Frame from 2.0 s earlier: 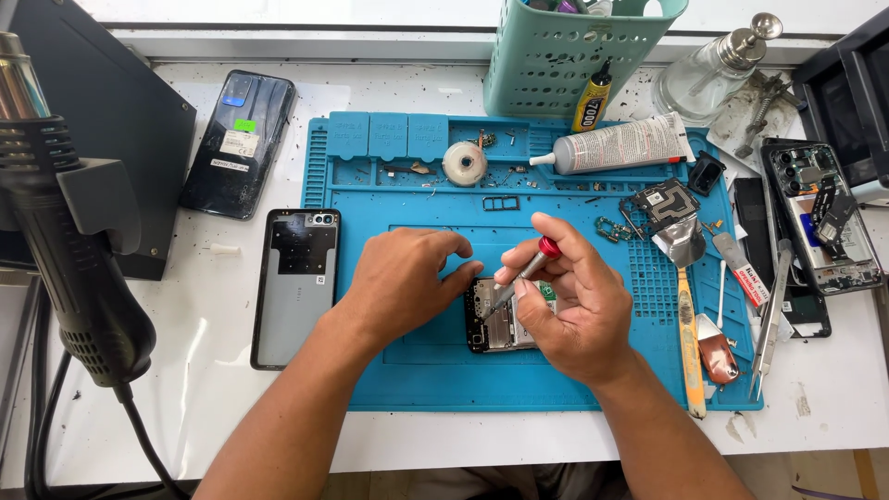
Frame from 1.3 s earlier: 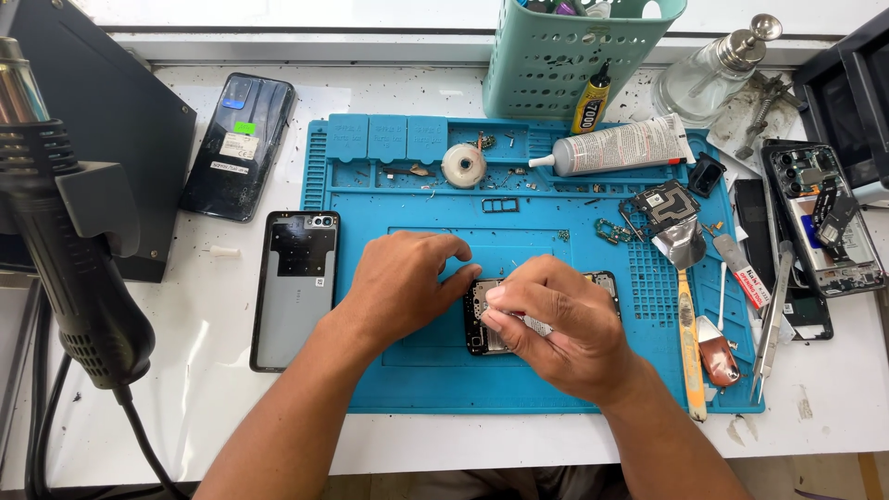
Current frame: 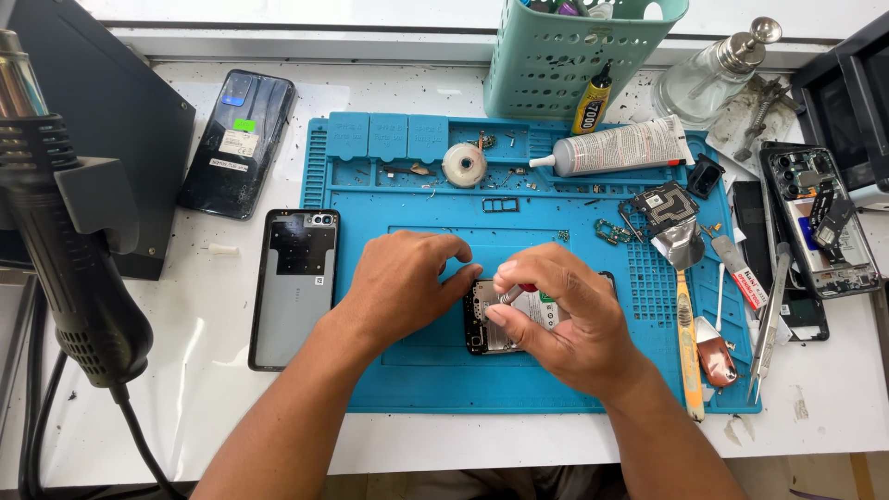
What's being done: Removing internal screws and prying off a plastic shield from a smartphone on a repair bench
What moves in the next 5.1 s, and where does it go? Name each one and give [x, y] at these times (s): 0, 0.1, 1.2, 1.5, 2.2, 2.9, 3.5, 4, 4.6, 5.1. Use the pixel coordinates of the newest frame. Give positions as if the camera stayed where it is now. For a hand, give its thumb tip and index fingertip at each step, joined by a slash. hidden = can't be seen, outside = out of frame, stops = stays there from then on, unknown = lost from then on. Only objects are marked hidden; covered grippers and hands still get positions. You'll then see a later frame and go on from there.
precision screwdriver with red cap: [510, 294] [512, 292] [518, 282] [518, 275] [518, 280] [513, 279] [512, 276] [516, 276] stops
opened smartphone with exposed battery: [540, 314] [540, 314] [550, 292] stops
left hand: [469, 267]/[466, 259] [469, 267]/[466, 259] [489, 339]/[484, 261] [481, 336]/[484, 257] [466, 250]/[458, 263] [479, 254]/[462, 270] [483, 258]/[463, 274] [484, 259]/[464, 275] [484, 259]/[464, 274] [477, 250]/[460, 274]
right hand: [494, 309]/[497, 271] [498, 304]/[501, 269] [512, 292]/[510, 258] [509, 282]/[508, 247] [513, 286]/[511, 245] [496, 296]/[504, 258] [496, 294]/[512, 250] [498, 295]/[513, 250] [503, 293]/[519, 242] [513, 286]/[524, 234]

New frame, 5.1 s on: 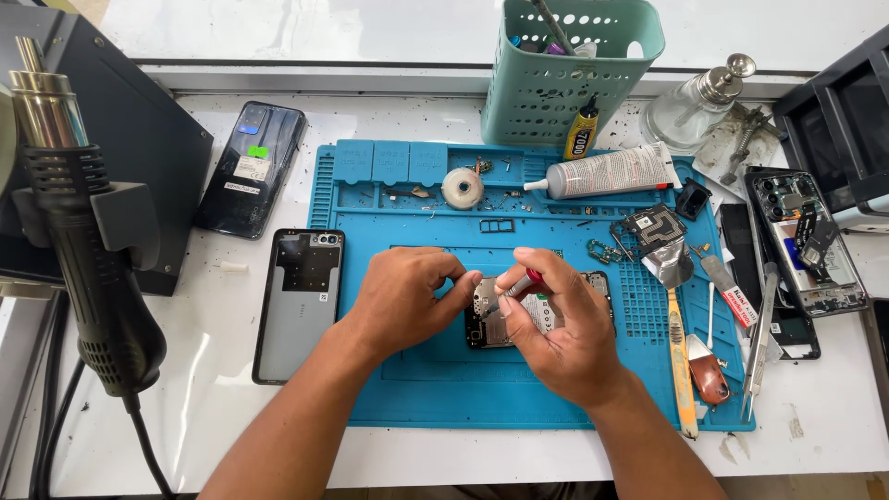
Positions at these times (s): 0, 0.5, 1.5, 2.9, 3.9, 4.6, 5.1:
precision screwdriver with red cap: [514, 290] [519, 291] [543, 280] [505, 304] [499, 309] [503, 305] [503, 302]
left hand: [473, 268]/[458, 291] [476, 305]/[469, 309] [430, 242]/[437, 240] [460, 273]/[464, 264] [462, 276]/[463, 268] [463, 276]/[463, 269] [463, 281]/[472, 273]
right hand: [506, 302]/[516, 253] [513, 301]/[529, 250] [531, 292]/[561, 241] [496, 318]/[505, 264] [485, 323]/[486, 282] [491, 317]/[490, 276] [492, 316]/[493, 273]

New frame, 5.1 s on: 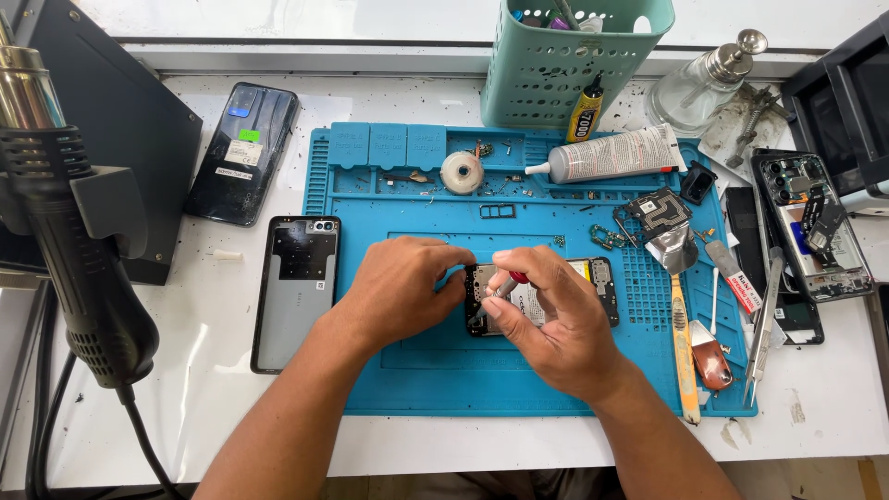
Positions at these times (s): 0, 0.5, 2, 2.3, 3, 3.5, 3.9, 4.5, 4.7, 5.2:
left hand: [462, 268]/[472, 260] [458, 268]/[474, 261] [468, 266]/[476, 264] [468, 268]/[476, 264] [471, 270]/[476, 266] [472, 270]/[477, 265] [472, 270]/[477, 266] [469, 271]/[473, 265] [468, 271]/[472, 265] [469, 273]/[464, 278]

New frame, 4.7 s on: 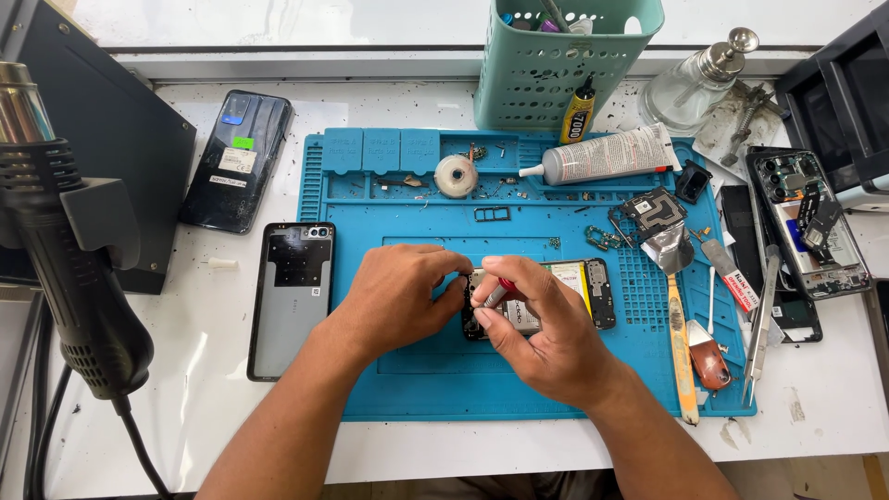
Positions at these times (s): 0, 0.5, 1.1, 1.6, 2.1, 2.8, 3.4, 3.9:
precision screwdriver with red cap: [495, 296] [496, 296] [502, 294] [536, 268] [536, 277] [526, 285] [520, 299] [522, 301]
left hand: [463, 275]/[467, 268] [464, 276]/[460, 282] [466, 281]/[460, 290] [474, 312]/[471, 309] [463, 280]/[463, 281] [438, 242]/[443, 243] stops
right hand: [484, 313]/[483, 260] [489, 313]/[488, 258] [494, 312]/[503, 252] [522, 286]/[560, 222] [527, 293]/[544, 231] [521, 302]/[517, 239] [514, 309]/[502, 277] [512, 309]/[500, 279]

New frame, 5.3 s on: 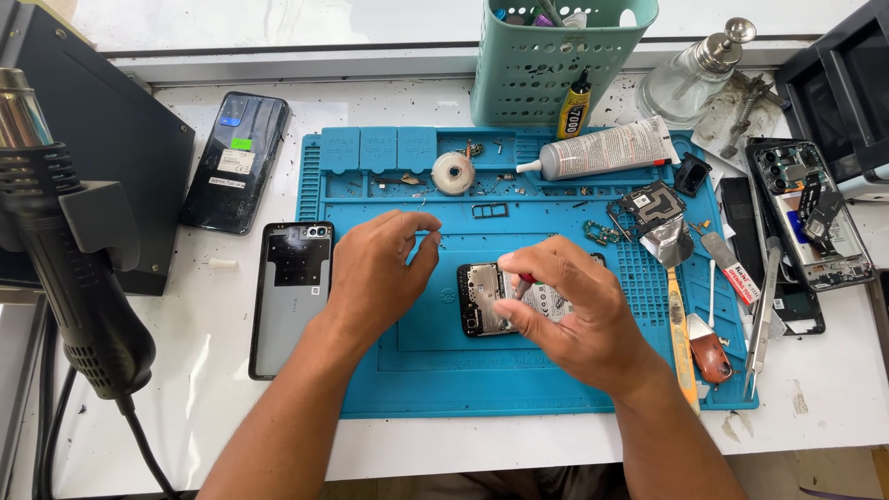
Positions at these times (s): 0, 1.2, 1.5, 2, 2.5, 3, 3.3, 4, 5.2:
left hand: [430, 230]/[437, 224] [449, 242]/[453, 241] [449, 242]/[453, 241] [444, 239]/[449, 233] [447, 243]/[451, 240] [448, 244]/[452, 240] [450, 244]/[454, 238] [448, 247]/[452, 241] [452, 248]/[455, 247]
right hand: [501, 303]/[498, 261] [511, 300]/[503, 257] [507, 296]/[504, 253] [501, 300]/[503, 249] [503, 298]/[507, 241] [507, 293]/[511, 237] [508, 292]/[511, 234] [508, 292]/[509, 237] [509, 297]/[510, 243]

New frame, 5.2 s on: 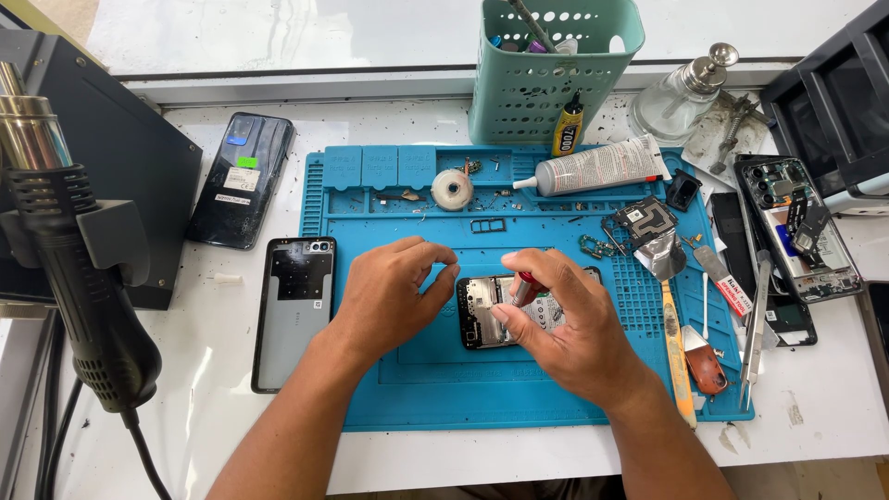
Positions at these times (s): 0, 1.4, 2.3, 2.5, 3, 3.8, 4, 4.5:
precision screwdriver with red cap: [520, 293] [513, 303] [516, 302] [518, 301] [516, 305] [521, 301] [525, 297] [543, 280]
left hand: [451, 263]/[455, 261] [455, 265]/[456, 264] [456, 264]/[457, 263] [455, 264]/[456, 263] [454, 264]/[456, 264] [456, 268]/[460, 266] [462, 276]/[465, 270] [477, 313]/[485, 296]
right hand: [508, 310]/[508, 257] [495, 324]/[494, 269] [503, 315]/[494, 271] [507, 313]/[494, 274] [510, 312]/[491, 279] [519, 307]/[511, 259] [522, 304]/[516, 254] [546, 284]/[573, 231]

